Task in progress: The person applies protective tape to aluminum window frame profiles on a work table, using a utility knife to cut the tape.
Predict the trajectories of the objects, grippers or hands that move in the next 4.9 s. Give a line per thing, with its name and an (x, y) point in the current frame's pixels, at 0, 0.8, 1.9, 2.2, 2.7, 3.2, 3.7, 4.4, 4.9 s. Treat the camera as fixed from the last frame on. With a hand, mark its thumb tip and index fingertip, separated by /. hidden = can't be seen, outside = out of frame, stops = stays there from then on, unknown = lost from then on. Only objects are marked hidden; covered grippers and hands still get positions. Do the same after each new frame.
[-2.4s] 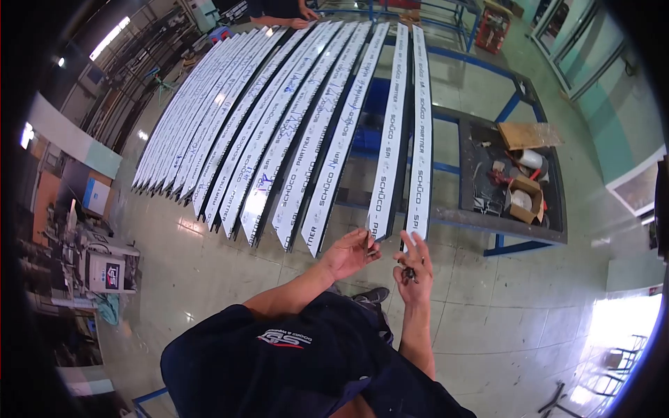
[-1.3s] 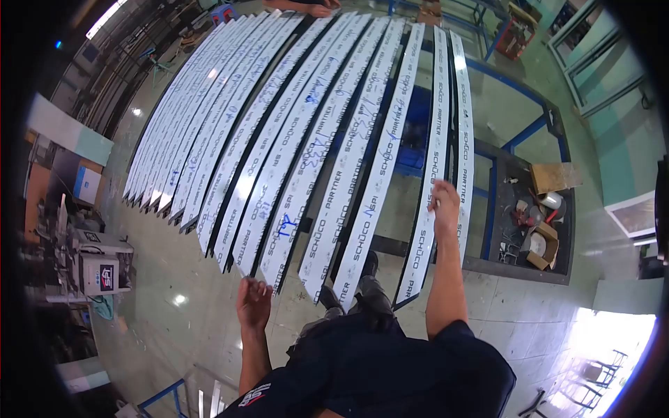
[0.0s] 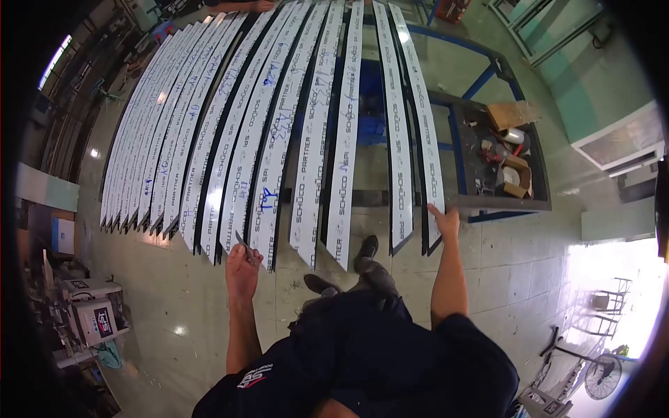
white-taped aluminum profile: (423, 115) (420, 134) (425, 127) (423, 122) (420, 116) (423, 117) (429, 120) (432, 114) (432, 114)
white-taped aluminum profile: (397, 117) (397, 117) (397, 117) (397, 117) (397, 117) (397, 117) (397, 117) (385, 112) (379, 115)
utility knife: (246, 249) (285, 262) (286, 279) (294, 264) (292, 260) (289, 264) (298, 254) (291, 270) (285, 277)
left hand: (239, 248)/(243, 249) (278, 262)/(282, 262) (275, 277)/(278, 275) (283, 261)/(287, 259) (285, 260)/(289, 259) (279, 260)/(284, 259) (290, 253)/(296, 253) (282, 266)/(285, 266) (275, 272)/(279, 271)
right hand: (431, 207)/(444, 205) (407, 212)/(412, 215) (426, 212)/(436, 208) (430, 209)/(423, 210) (401, 214)/(417, 214) (416, 217)/(441, 213) (415, 216)/(437, 217) (377, 216)/(404, 216) (376, 223)/(389, 222)

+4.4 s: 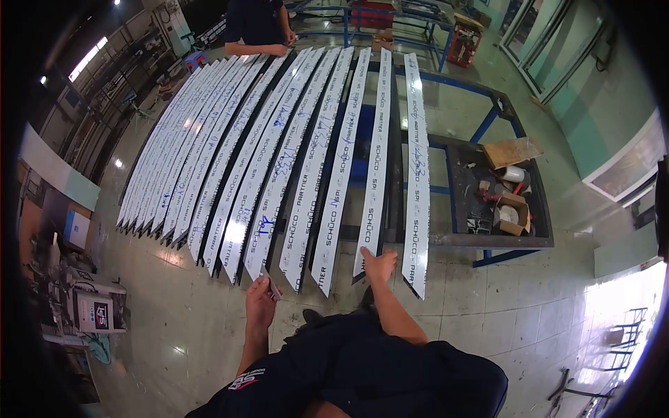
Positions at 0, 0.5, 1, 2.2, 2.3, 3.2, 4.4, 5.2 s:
white-taped aluminum profile: (379, 155) (367, 161) (366, 165) (392, 146) (395, 147) (392, 164) stops
utility knife: (272, 284) (267, 291) (255, 293) (250, 352) (254, 351) (248, 347) (250, 351) (255, 356)
left hand: (264, 279)/(267, 280) (259, 285)/(263, 285) (248, 289)/(250, 288) (241, 350)/(243, 350) (240, 348)/(242, 348) (236, 344)/(238, 343) (243, 352)/(246, 352) (249, 357)/(251, 356)
right hand: (362, 250)/(389, 251) (360, 255)/(375, 257) (357, 244)/(379, 244) (376, 184)/(393, 189) (376, 185)/(400, 187) (332, 196)/(340, 199) stops

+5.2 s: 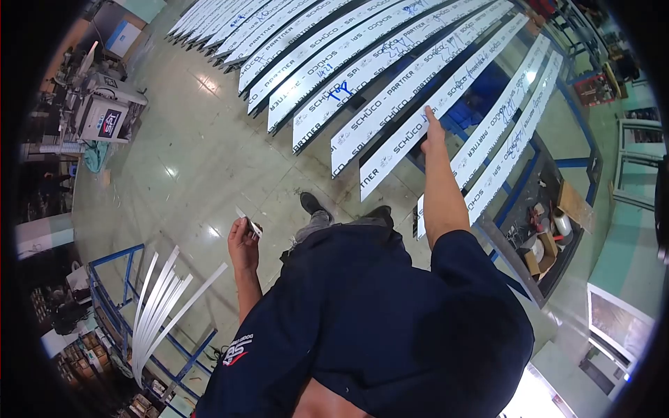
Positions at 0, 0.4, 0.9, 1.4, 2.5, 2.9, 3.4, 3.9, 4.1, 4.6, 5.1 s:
white-taped aluminum profile: (520, 141) (520, 141) (508, 154) (512, 138) (511, 138) (509, 140) (516, 137) (517, 139) (476, 201) stops
utility knife: (250, 223) (253, 222) (268, 203) (254, 232) (299, 184) (316, 144) (286, 136) (327, 116) (364, 129) (391, 199) (483, 246)
left hand: (242, 221)/(245, 221) (242, 216)/(246, 215) (260, 197)/(263, 196) (249, 227)/(249, 228) (295, 170)/(294, 174) (316, 135)/(315, 138) (287, 135)/(286, 138) (328, 114)/(328, 117) (362, 121)/(365, 125) (394, 192)/(391, 197) (437, 263)/(437, 254)
right hand: (425, 107)/(423, 116) (422, 116)/(425, 124) (519, 146)/(525, 155) (509, 142)/(512, 141) (503, 144)/(511, 146) (498, 158)/(499, 165) (485, 171)/(494, 184) (466, 197)/(477, 214) (464, 189)/(466, 189) (389, 211)/(379, 209) (478, 258)/(475, 258)

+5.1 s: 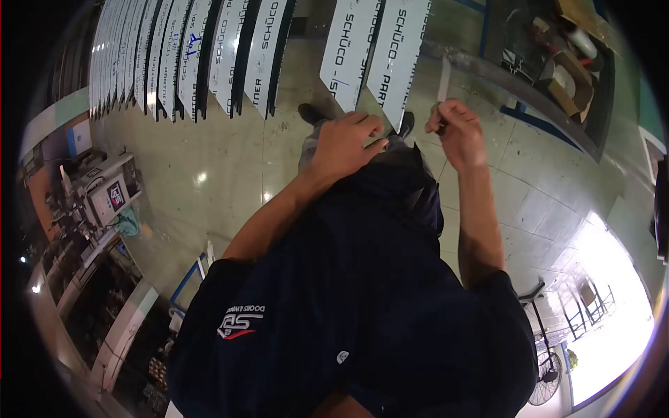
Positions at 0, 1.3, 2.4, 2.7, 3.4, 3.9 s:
utility knife: (443, 89) (400, 100) (392, 103) (392, 103) (389, 98) (390, 91)
left hand: (386, 141)/(379, 129) (392, 118)/(394, 135) (397, 129)/(397, 138) (394, 123)/(396, 132) (384, 111)/(386, 121) (349, 68)/(349, 77)
right hand: (445, 109)/(440, 111) (409, 116)/(416, 120) (402, 121)/(408, 121) (402, 122)/(408, 122) (397, 117)/(405, 118) (398, 111)/(407, 112)

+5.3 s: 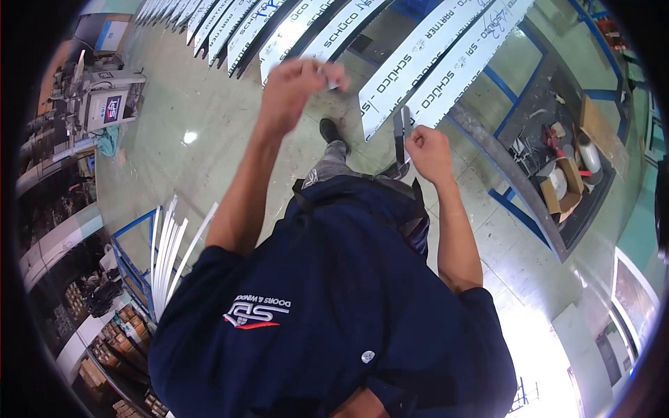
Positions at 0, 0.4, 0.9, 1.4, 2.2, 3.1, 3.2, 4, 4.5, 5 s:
short strip of protective tape: (332, 84) (368, 156) (371, 155) (374, 152) hidden hidden hidden hidden hidden hidden
left hand: (324, 80)/(312, 90) (364, 145)/(357, 145) (366, 144)/(363, 150) (366, 141)/(364, 149) (357, 133)/(362, 138) (369, 147)/(358, 145) (370, 147)/(362, 143) (366, 145)/(357, 141) (367, 145)/(362, 141) (374, 130)/(361, 151)

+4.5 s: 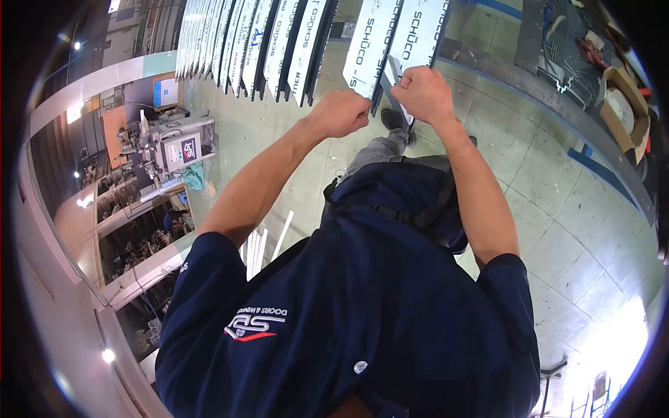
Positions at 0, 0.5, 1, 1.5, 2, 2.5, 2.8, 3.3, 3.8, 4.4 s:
utility knife: (395, 71) (378, 80) (368, 88) (362, 87) (360, 87) (356, 87) (356, 87) (350, 79) (355, 84) (349, 79)
short strip of protective tape: hidden hidden hidden hidden hidden hidden (334, 92) (328, 96) (327, 72) (299, 150)
left hand: (361, 118)/(356, 116) (361, 101)/(360, 126) (362, 108)/(366, 118) (356, 115)/(353, 109) (354, 113)/(353, 110) (353, 113)/(352, 110) (328, 79)/(325, 77) (330, 92)/(329, 89) (312, 52)/(319, 55) (293, 139)/(296, 139)
right hand: (400, 88)/(411, 93) (387, 98)/(394, 104) (375, 103)/(382, 108) (368, 100)/(373, 106) (366, 100)/(373, 104) (361, 100)/(369, 103) (362, 101)/(369, 103) (357, 95)/(365, 95) stops

